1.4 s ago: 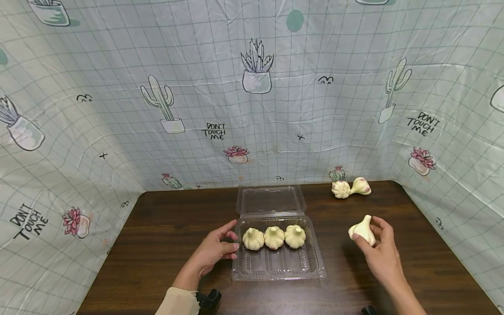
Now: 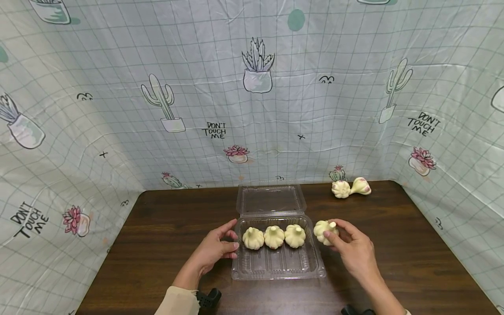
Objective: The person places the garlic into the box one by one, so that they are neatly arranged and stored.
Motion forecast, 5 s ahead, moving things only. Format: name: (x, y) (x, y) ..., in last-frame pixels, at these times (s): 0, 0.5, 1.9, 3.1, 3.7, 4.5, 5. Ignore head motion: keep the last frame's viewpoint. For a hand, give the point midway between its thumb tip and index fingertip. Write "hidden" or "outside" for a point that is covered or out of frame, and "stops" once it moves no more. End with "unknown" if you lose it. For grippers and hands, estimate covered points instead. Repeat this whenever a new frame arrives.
garlic bulb: (324, 231) (310, 231) (268, 249) (254, 259) stops
right hand: (328, 224) (312, 224) (269, 242) (254, 254) (253, 257) (257, 248) (286, 212)

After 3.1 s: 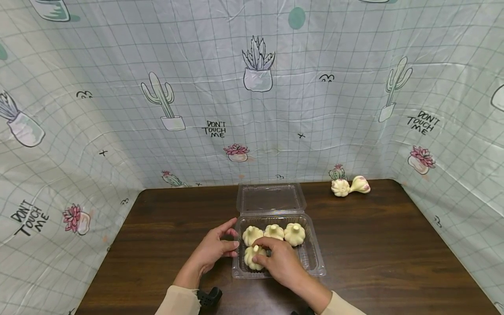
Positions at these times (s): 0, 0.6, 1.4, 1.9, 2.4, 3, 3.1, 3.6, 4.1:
right hand: (254, 252) (253, 256) (257, 246) (286, 211) (316, 187) (331, 179) (331, 178) (334, 179) (334, 185)

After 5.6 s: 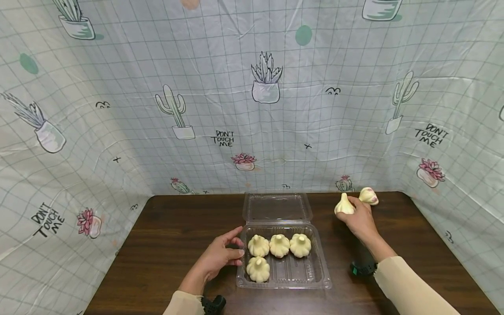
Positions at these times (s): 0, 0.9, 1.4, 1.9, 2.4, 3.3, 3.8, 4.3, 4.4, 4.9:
garlic bulb: (344, 207) (335, 218) (332, 222) (327, 225) (324, 227) (308, 237) (295, 251) (286, 261) (284, 263) (282, 265)
right hand: (343, 205) (336, 211) (334, 213) (329, 216) (325, 219) (310, 229) (295, 242) (285, 253) (285, 254) (282, 259)

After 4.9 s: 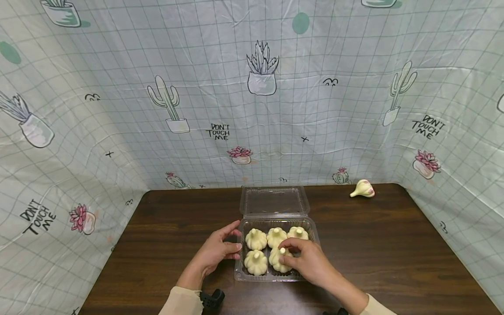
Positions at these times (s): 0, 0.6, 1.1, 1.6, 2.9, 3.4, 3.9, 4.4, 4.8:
right hand: (280, 253) (279, 257) (279, 258) (279, 256) (278, 256) (283, 244) (330, 195) (356, 179) (360, 178)

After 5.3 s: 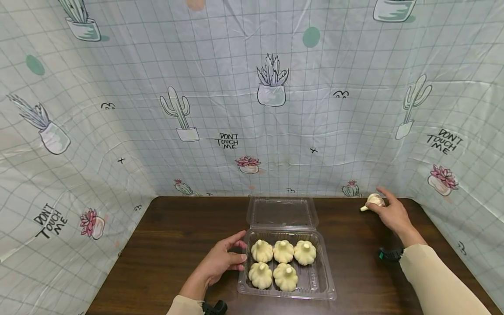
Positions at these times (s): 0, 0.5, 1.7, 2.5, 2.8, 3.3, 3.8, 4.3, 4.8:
garlic bulb: (375, 202) (373, 206) (369, 213) (362, 213) (356, 214) (350, 217) (347, 222) (344, 229) (337, 241)
right hand: (373, 193) (370, 201) (366, 209) (357, 207) (354, 208) (350, 212) (347, 216) (345, 222) (338, 233)

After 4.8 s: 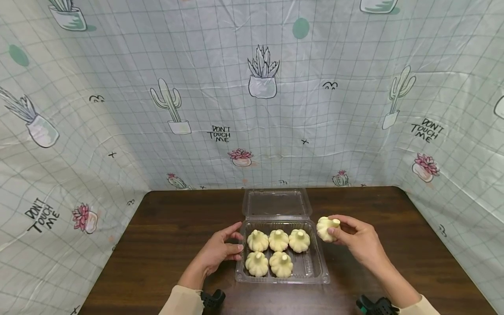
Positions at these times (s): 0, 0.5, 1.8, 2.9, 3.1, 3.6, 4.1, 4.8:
garlic bulb: (328, 228) (320, 240) (304, 263) stops
right hand: (328, 221) (320, 232) (302, 256) (302, 254) (306, 247) (320, 229) (318, 224) (315, 221)

